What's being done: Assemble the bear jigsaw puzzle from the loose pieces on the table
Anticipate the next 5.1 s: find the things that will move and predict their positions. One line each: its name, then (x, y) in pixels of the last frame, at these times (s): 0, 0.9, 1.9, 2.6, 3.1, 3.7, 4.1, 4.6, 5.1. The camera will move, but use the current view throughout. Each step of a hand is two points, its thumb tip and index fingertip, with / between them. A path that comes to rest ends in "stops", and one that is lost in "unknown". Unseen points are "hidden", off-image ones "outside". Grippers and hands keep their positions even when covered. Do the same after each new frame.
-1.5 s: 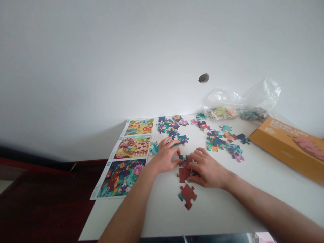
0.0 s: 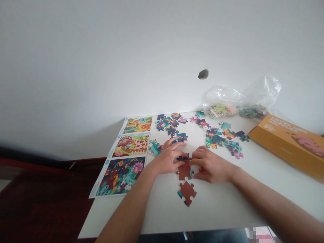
brown puzzle piece with teal tab: (184, 170) (194, 173) hidden hidden (200, 168) (200, 169) (199, 162) (201, 177) (190, 185)
brown puzzle piece with teal edge: (187, 192) (187, 192) (192, 178) (185, 173) (186, 174) (185, 173) (185, 172) (184, 167) (185, 168)
blue, brown and orange puzzle piece: (200, 171) (205, 169) hidden (216, 159) stops
right hand: (195, 177)/(188, 167) (201, 180)/(200, 169) (198, 188)/(198, 175) (190, 182)/(191, 172) (194, 175)/(193, 169) (203, 176)/(202, 166) (199, 171)/(199, 159) (206, 184)/(201, 177) (195, 194)/(189, 182)

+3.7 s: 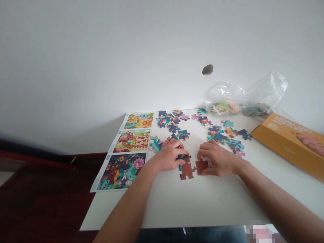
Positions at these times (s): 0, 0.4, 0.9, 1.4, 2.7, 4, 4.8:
brown puzzle piece with teal tab: (201, 167) (201, 160) (202, 174) (191, 182) (191, 178) stops
brown puzzle piece with teal edge: (186, 170) (186, 169) (185, 164) (186, 165) (187, 162) (188, 158) (187, 157)
dark blue and brown puzzle piece: (184, 158) (183, 158) (182, 153) (184, 155) (185, 151) (186, 147) (185, 146)
blue, brown and orange puzzle piece: (217, 157) (217, 157) (217, 157) (217, 157) (216, 158) (201, 158) (200, 157)
left hand: (185, 162)/(189, 156) (184, 161)/(189, 157) (182, 156)/(186, 152) (185, 156)/(190, 153) (176, 146)/(183, 143) (189, 162)/(191, 150) (189, 159)/(191, 148)
right hand: (203, 173)/(203, 163) (200, 168)/(201, 157) (207, 182)/(202, 174) (195, 191)/(189, 178) (219, 156)/(217, 150) (201, 165)/(202, 155) (200, 164)/(201, 153)

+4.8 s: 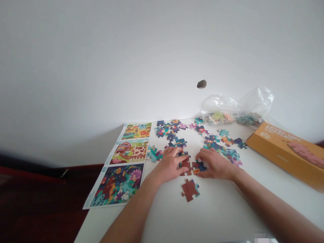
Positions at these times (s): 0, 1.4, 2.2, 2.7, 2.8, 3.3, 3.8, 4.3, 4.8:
brown puzzle piece with teal tab: (190, 190) (190, 190) (191, 189) (187, 180) (188, 181) (188, 181) (202, 186) (209, 170) (204, 164)
brown puzzle piece with teal edge: (186, 167) (185, 169) (184, 168) (185, 169) (185, 169) (185, 169) (184, 169) (184, 182) (184, 188)
dark blue and brown puzzle piece: (183, 156) (184, 156) (183, 156) (183, 156) (183, 156) (183, 156) (182, 157) (183, 167) (183, 172)
blue, brown and orange puzzle piece: (198, 167) (195, 168) (194, 163) hidden hidden hidden (193, 165) (196, 181) (196, 185)
left hand: (188, 169)/(189, 158) (187, 170)/(195, 167) (184, 165)/(192, 164) (183, 164)/(191, 165) (183, 164)/(191, 165) (183, 164)/(192, 165) (180, 163)/(192, 165) (177, 169)/(189, 177) (186, 183)/(192, 179)
right hand: (199, 174)/(199, 163) (201, 165)/(200, 168) (196, 197)/(195, 184) (193, 188)/(194, 178) (193, 189)/(194, 178) (192, 188)/(193, 179) (207, 194)/(205, 183) (215, 173)/(213, 167) (210, 167)/(207, 161)

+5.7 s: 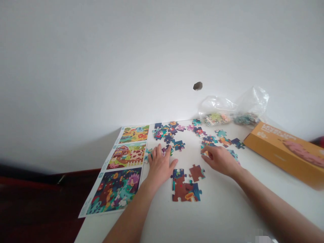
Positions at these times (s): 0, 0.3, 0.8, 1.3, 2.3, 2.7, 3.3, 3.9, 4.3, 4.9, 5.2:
orange and purple puzzle piece: (225, 142) (225, 142) (225, 142) (225, 142) (225, 142) hidden hidden (211, 151) (212, 150) (194, 160) (186, 156)
green and orange striped puzzle piece: (205, 150) (205, 150) (196, 151) (188, 152) stops
left hand: (174, 160)/(170, 147) (177, 162)/(177, 148) (174, 160)/(177, 152) (180, 163)/(187, 154) (158, 157)/(164, 160) (166, 159)/(175, 157) (186, 172)/(192, 165) (190, 172)/(191, 160) (188, 175)/(191, 161) (191, 168)/(192, 159) (181, 156)/(182, 158)
right hand: (205, 155)/(203, 153) (216, 148)/(218, 148) (201, 155)/(197, 148) (203, 158)/(191, 152) (205, 151)/(201, 149) (211, 145)/(209, 140) (210, 151)/(211, 142) (221, 153)/(213, 151) (212, 151)/(213, 147) (194, 161)/(195, 161) (196, 170)/(191, 152)

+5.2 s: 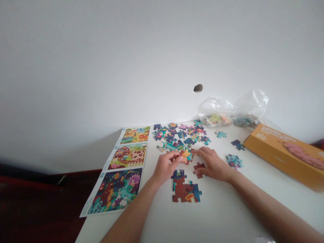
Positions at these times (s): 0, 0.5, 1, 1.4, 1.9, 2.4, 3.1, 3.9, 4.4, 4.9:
brown puzzle piece with teal tab: (199, 170) (218, 156) (220, 153) (220, 153) (214, 154) (208, 154) hidden hidden (210, 153) (210, 153)
brown puzzle piece with teal edge: (179, 193) (179, 193) (176, 195) (175, 195) (175, 194) (175, 194) (175, 194) (174, 185) stops
blue, brown and orange puzzle piece: (192, 193) (192, 193) (189, 195) (188, 195) (188, 195) (188, 195) (188, 195) (185, 180) stops
orange and purple puzzle piece: (186, 157) (190, 162) (199, 166) (198, 173) (199, 174) (199, 174) (199, 174) (202, 171) (193, 187) (190, 195)
left hand: (182, 157)/(182, 159) (187, 164)/(188, 166) (186, 186)/(190, 165) (185, 184)/(189, 166) (177, 162)/(178, 150) (174, 157)/(173, 153) (184, 172)/(186, 164) (184, 174)/(188, 173) (182, 170)/(187, 170) (181, 170)/(188, 172)
right hand: (196, 170)/(192, 153) (197, 162)/(194, 161) (202, 162)/(200, 162) (199, 166)/(201, 168) (212, 150)/(214, 146) (203, 155)/(201, 149) (198, 174)/(195, 162) (201, 178)/(199, 168) (196, 184)/(188, 181) (189, 197)/(189, 187)

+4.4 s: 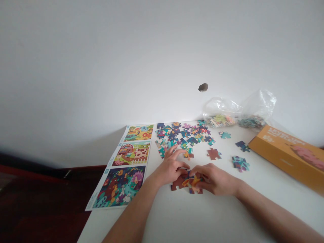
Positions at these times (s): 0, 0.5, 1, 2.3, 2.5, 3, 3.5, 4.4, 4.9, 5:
brown puzzle piece with teal tab: (214, 154) (214, 154) (214, 154) (214, 154) (213, 154) (207, 166) (194, 177) (194, 168) stops
brown puzzle piece with teal edge: (177, 184) (177, 183) (177, 184) (177, 184) (178, 183) (183, 183) stops
blue, brown and orange puzzle piece: (188, 180) (188, 181) (188, 181) (190, 181) (190, 181) (195, 182) stops
orange and purple puzzle piece: (195, 186) (193, 195) (193, 196) (194, 198) (194, 199) (199, 200) stops
left hand: (185, 169)/(190, 170) (184, 169)/(191, 171) (185, 169)/(191, 171) (187, 172)/(191, 171) (176, 166)/(181, 166) (181, 172)/(184, 171) (182, 171)/(186, 171) (183, 173)/(187, 168) stops
right hand: (199, 184)/(191, 180) (192, 196)/(191, 187) (194, 185)/(190, 184) (207, 172)/(200, 171) (218, 164)/(208, 153) (209, 171)/(201, 159) (199, 196)/(190, 180) (198, 174)/(192, 165) (198, 171)/(193, 167) (198, 174)/(192, 167)

